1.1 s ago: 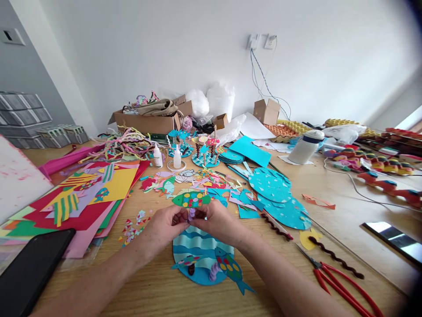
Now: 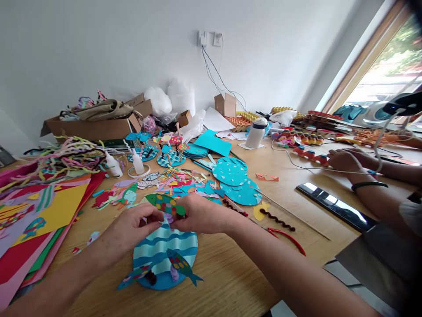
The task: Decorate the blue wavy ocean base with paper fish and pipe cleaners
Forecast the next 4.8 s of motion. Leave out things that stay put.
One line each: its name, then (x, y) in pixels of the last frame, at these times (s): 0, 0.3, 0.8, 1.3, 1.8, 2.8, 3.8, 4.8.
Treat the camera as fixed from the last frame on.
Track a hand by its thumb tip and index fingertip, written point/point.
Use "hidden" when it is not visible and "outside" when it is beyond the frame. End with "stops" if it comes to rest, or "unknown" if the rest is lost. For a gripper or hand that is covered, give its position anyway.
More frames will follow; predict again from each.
green spotted paper fish on purple pipe cleaner: (167, 207) (179, 219) (182, 219) (183, 219) (185, 223) (188, 219) (192, 194) (101, 209)
left hand: (162, 222)/(165, 222) (153, 223)/(164, 229) (157, 226)/(170, 233) (154, 225)/(167, 233) (152, 222)/(159, 224) (157, 223)/(167, 228) (179, 215)/(180, 211) (121, 229)/(119, 230)
right hand: (174, 229)/(180, 224) (185, 234)/(193, 231) (187, 233)/(195, 231) (187, 232)/(197, 230) (186, 232)/(194, 231) (187, 233)/(194, 231) (182, 218)/(185, 215) (167, 185)/(166, 184)

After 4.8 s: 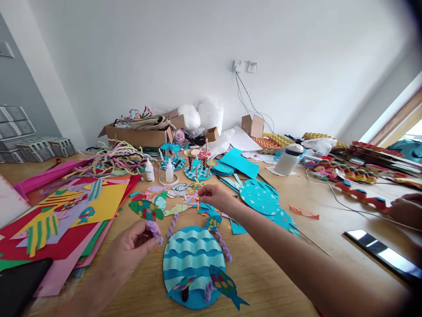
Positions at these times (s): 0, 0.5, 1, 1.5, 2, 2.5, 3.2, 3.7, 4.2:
green spotted paper fish on purple pipe cleaner: (147, 212) (150, 230) (147, 225) (143, 219) (147, 217) (148, 221) stops
translucent white glue bottle: (169, 172) (170, 172) (171, 166) (236, 189) (245, 218) (235, 225) (230, 229) (231, 231) (231, 232)
right hand: (198, 200)/(197, 198) (173, 175)/(174, 173) (169, 174)/(172, 171) (238, 193)/(237, 188) (242, 220)/(240, 211) (232, 240)/(228, 224) (224, 242)/(223, 234) (222, 243)/(223, 238) (220, 241)/(222, 239)

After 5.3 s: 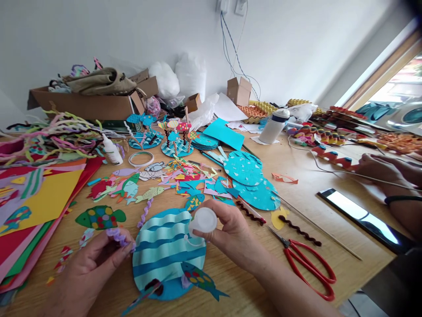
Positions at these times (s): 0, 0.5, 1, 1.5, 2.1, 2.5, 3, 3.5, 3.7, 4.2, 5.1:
green spotted paper fish on purple pipe cleaner: (102, 219) (102, 219) (116, 231) (106, 231) stops
translucent white glue bottle: (202, 222) (206, 213) (204, 213) (204, 213) (202, 213) (202, 214) (201, 213) (207, 208) (205, 211) (202, 215) (204, 217)
left hand: (133, 245)/(131, 243) (130, 244)/(129, 244) (120, 269)/(115, 267) (93, 277)/(104, 267) (156, 252)/(163, 260) (170, 252)/(170, 258) (175, 244)/(177, 250) (170, 244)/(172, 253) (169, 243)/(170, 251) unknown
right hand: (191, 229)/(197, 224) (197, 218)/(201, 212) (196, 219)/(198, 204) (195, 223)/(196, 214) (193, 223)/(195, 211) (194, 223)/(195, 210) (193, 224)/(195, 212) (198, 219)/(201, 207) (197, 224)/(200, 211) (190, 229)/(197, 211) (190, 226)/(197, 220)

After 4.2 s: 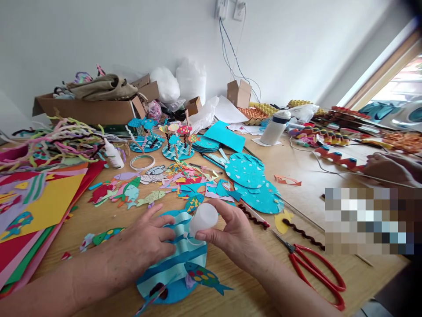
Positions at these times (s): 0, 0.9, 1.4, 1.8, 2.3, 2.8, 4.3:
right hand: (191, 234)/(198, 216) (191, 231)/(199, 225) (188, 231)/(196, 227) (188, 232)/(198, 227) (190, 231)/(199, 221) (189, 235)/(197, 223) (190, 235)/(197, 228)

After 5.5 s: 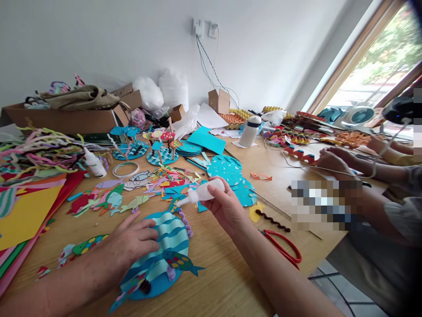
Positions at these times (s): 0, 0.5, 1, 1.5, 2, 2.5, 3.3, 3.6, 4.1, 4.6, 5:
green spotted paper fish on purple pipe cleaner: (88, 244) (88, 244) (88, 244) (96, 248) (82, 246) (144, 166) (159, 151) (146, 154) (178, 184) (177, 213) (174, 212)
translucent white glue bottle: (206, 191) (241, 211) (233, 228) (229, 230) stops
left hand: (149, 254)/(158, 251) (119, 239)/(144, 247) (67, 261)/(85, 254) (75, 256)/(94, 248) (80, 236)/(85, 240) (128, 183)/(132, 191) (144, 220)/(151, 213) (135, 225)/(143, 231) (130, 229)/(145, 232) (132, 225)/(139, 220) (164, 214)/(169, 203)
right hand: (209, 185)/(212, 180) (244, 218)/(240, 205) (235, 232)/(237, 224) (236, 235)/(234, 221) (228, 233)/(222, 225) (142, 214)/(154, 223) (150, 195)/(163, 202) (136, 211)/(151, 209) (172, 215)/(176, 215) (168, 230)/(167, 232) (168, 228)/(168, 233)

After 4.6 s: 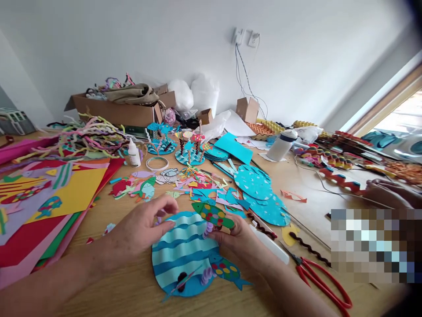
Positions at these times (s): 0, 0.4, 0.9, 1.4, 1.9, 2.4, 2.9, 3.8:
left hand: (174, 220)/(180, 216) (204, 216)/(211, 205) (203, 218)/(206, 221) (205, 218)/(209, 220) (210, 219)/(211, 220) (197, 204)/(209, 196) unknown
right hand: (206, 233)/(203, 234) (207, 231)/(204, 236) (205, 233)/(199, 229) (206, 235)/(202, 233) (203, 233)/(200, 234) (203, 231)/(203, 239) (202, 234)/(204, 242) (203, 235)/(207, 244)

